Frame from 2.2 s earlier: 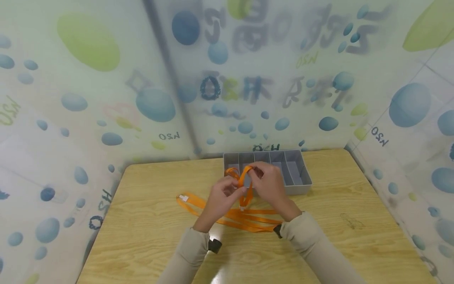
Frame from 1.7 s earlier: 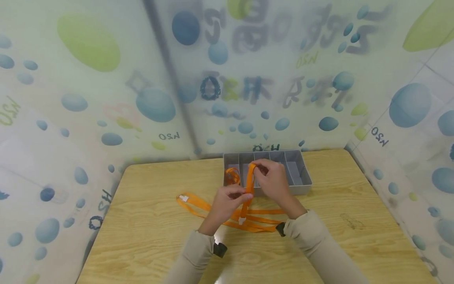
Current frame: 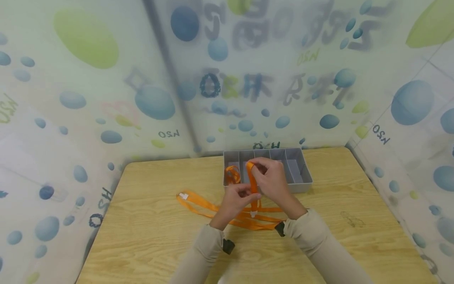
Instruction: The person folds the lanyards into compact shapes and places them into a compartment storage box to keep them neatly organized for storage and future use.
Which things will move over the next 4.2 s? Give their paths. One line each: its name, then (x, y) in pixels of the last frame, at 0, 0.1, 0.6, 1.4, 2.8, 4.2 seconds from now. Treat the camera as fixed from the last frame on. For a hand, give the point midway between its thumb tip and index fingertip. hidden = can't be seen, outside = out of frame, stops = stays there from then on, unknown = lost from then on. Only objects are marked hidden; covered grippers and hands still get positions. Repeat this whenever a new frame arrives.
orange lanyard with white clip: (253, 186) (253, 186) (252, 183) (243, 188) (239, 185) (244, 189)
left hand: (255, 196) (255, 194) (253, 195) (240, 185) (233, 170) (244, 179)
right hand: (245, 165) (245, 165) (244, 165) (244, 179) (238, 191) (235, 199)

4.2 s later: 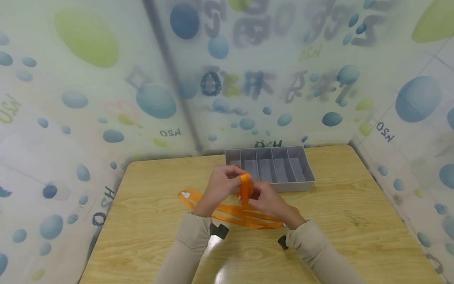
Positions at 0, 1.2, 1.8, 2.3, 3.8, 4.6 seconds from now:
orange lanyard with white clip: (245, 188) (242, 187) (246, 189) (253, 187) hidden (250, 173)
left hand: (245, 177) (235, 174) (241, 180) (247, 182) (224, 178) (224, 178)
right hand: (236, 198) (240, 201) (240, 194) (246, 189) unknown

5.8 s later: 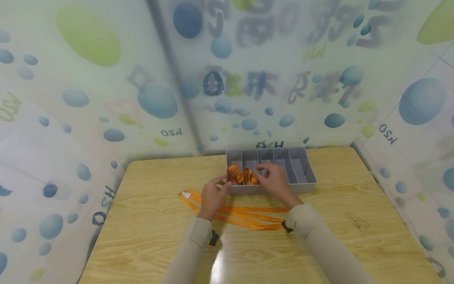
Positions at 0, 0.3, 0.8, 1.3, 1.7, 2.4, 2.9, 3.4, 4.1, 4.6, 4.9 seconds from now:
orange lanyard with white clip: (232, 221) (232, 221) (232, 221) (232, 221) (238, 220) (238, 219) (239, 217) (239, 214) (241, 211) (241, 208) (243, 204)
left hand: (226, 179) (224, 179) (225, 192) (232, 212) (232, 218) (229, 220) (230, 220) (230, 218) (232, 213) (235, 211) (237, 209)
right hand: (250, 172) (253, 180) (253, 196) (247, 212) (244, 221) (245, 224) (246, 222) (246, 218) (247, 213) (244, 209) (242, 202)

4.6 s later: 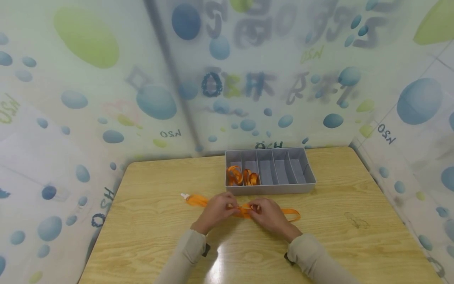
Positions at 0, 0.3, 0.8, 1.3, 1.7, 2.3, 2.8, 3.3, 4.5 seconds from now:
orange lanyard with white clip: (240, 209) (243, 205) (243, 199) (248, 192) (248, 187) (245, 185) (244, 183) (245, 185) (245, 189)
left hand: (235, 212) (236, 210) (239, 206) (241, 203) (240, 193) (237, 186) (239, 184) (242, 189) (241, 184)
right hand: (244, 209) (242, 203) (242, 195) (248, 184) (247, 183) (243, 178) (242, 172) stops

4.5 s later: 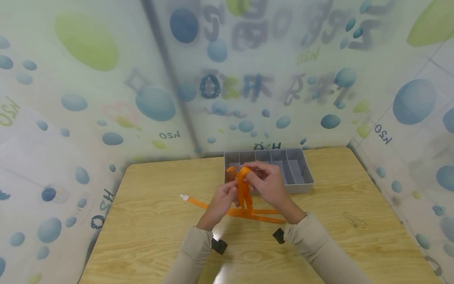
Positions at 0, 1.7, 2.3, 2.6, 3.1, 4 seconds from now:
right hand: (240, 170) (240, 179) (240, 185) (241, 193) (245, 199) (240, 201)

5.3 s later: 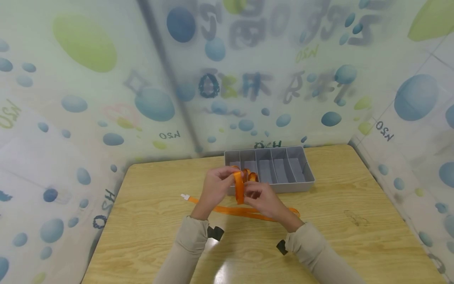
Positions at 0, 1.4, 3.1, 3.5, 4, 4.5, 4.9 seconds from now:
orange lanyard with white clip: (239, 188) (243, 193) (256, 179) (255, 177) (255, 176) (261, 174) (263, 173)
left hand: (236, 174) (238, 178) (250, 184) (248, 183) (248, 185) (230, 179) (224, 177)
right hand: (236, 199) (240, 201) (251, 181) (251, 179) (251, 178) (258, 177) (260, 174)

